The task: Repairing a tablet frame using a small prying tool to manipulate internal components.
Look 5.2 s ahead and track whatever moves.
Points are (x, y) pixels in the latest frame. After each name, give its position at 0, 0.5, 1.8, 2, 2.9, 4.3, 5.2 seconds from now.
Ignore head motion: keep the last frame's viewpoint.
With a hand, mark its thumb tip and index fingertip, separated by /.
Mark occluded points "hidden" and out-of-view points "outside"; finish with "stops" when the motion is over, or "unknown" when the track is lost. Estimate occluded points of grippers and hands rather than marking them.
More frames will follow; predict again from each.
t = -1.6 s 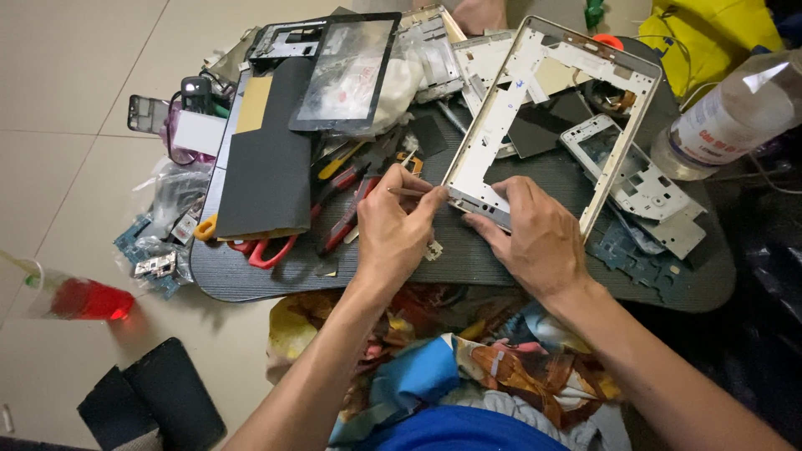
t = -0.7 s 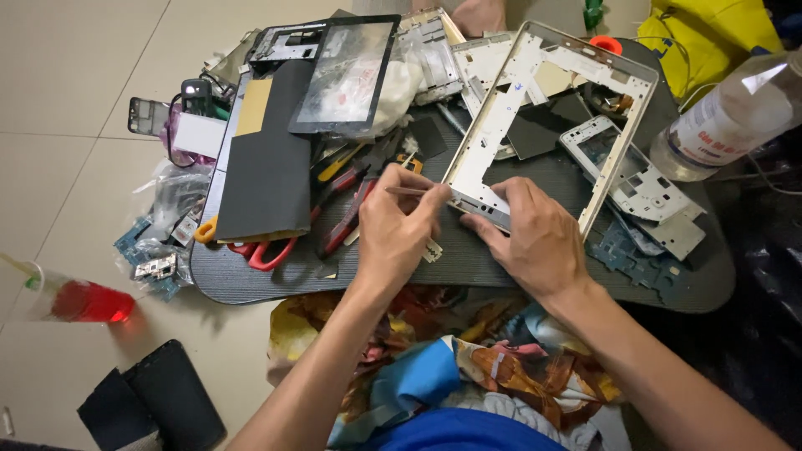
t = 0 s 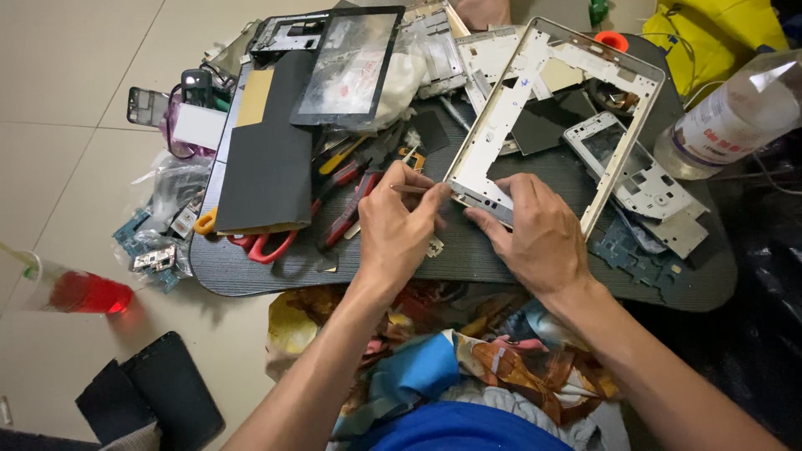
silver and white tablet frame: (554, 128) (552, 127) (545, 127) (543, 128) (542, 128) (532, 138) (532, 139)
left hand: (448, 190)/(436, 191) (448, 190)/(438, 192) (440, 188)/(424, 188) (438, 184)/(423, 186) (446, 192)/(438, 196) (431, 195)/(420, 195) (431, 196)/(420, 196)
right hand: (470, 212)/(503, 188) (470, 212)/(500, 187) (464, 212)/(493, 186) (464, 213)/(494, 186) (466, 208)/(494, 187) (448, 198)/(440, 196) (446, 202)/(440, 198)

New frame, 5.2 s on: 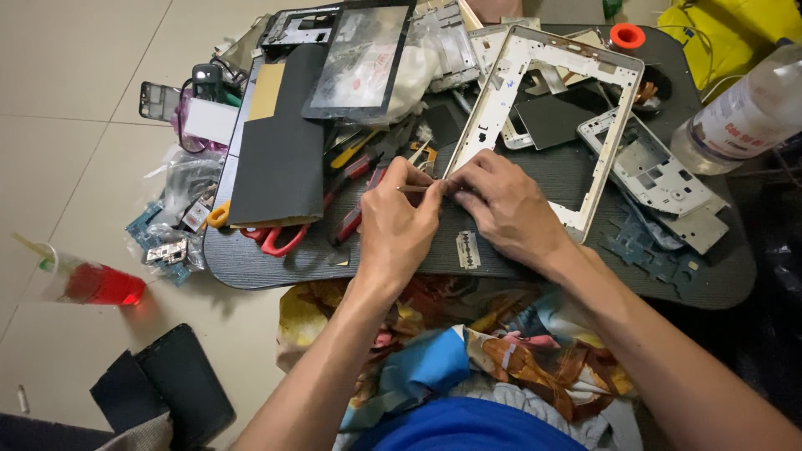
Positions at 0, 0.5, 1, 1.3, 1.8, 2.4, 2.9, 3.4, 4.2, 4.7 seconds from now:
right hand: (456, 196)/(450, 192) (460, 192)/(460, 192) (465, 193)/(464, 193) (466, 190)/(465, 193) (483, 173)/(475, 173) (492, 161)/(494, 145) (521, 147)/(507, 147) (527, 155)/(524, 148) (554, 155)/(556, 151) (545, 169)/(547, 161)

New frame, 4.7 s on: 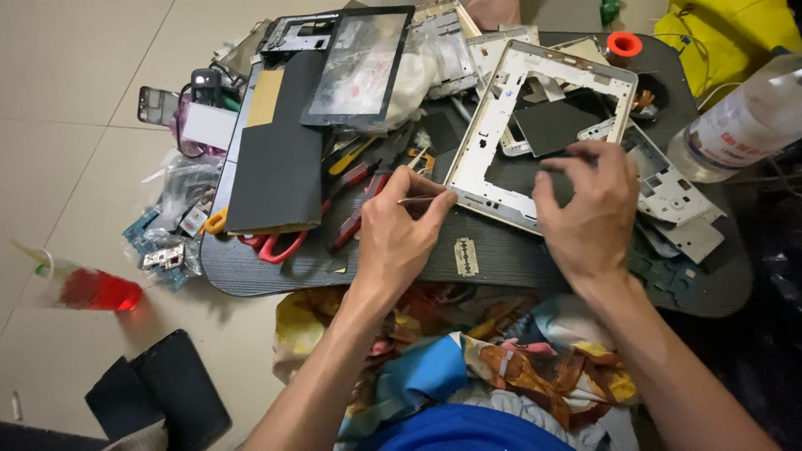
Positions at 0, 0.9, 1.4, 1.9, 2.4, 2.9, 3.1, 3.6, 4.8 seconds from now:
silver and white tablet frame: (541, 140) (540, 138) (539, 141) (552, 131) (565, 125) (566, 125) (568, 124) (582, 111) (602, 103)
thin metal prying tool: (425, 200) (439, 208) (436, 206) (441, 210) (439, 207) (440, 209) (440, 209) (440, 206) (459, 215)
left hand: (455, 197)/(440, 194) (466, 212)/(455, 207) (463, 208)/(451, 208) (463, 214)/(453, 210) (461, 204)/(453, 205) (461, 209)/(451, 207) (460, 208)/(450, 207) (459, 206)/(449, 204) (418, 201)/(404, 176)
right hand: (544, 175)/(547, 167) (554, 186)/(540, 173) (485, 211)/(510, 185) (482, 216)/(514, 196) (483, 214)/(513, 194) (482, 215)/(513, 194) (483, 212)/(514, 195) (485, 214)/(516, 194) (493, 203)/(525, 188)

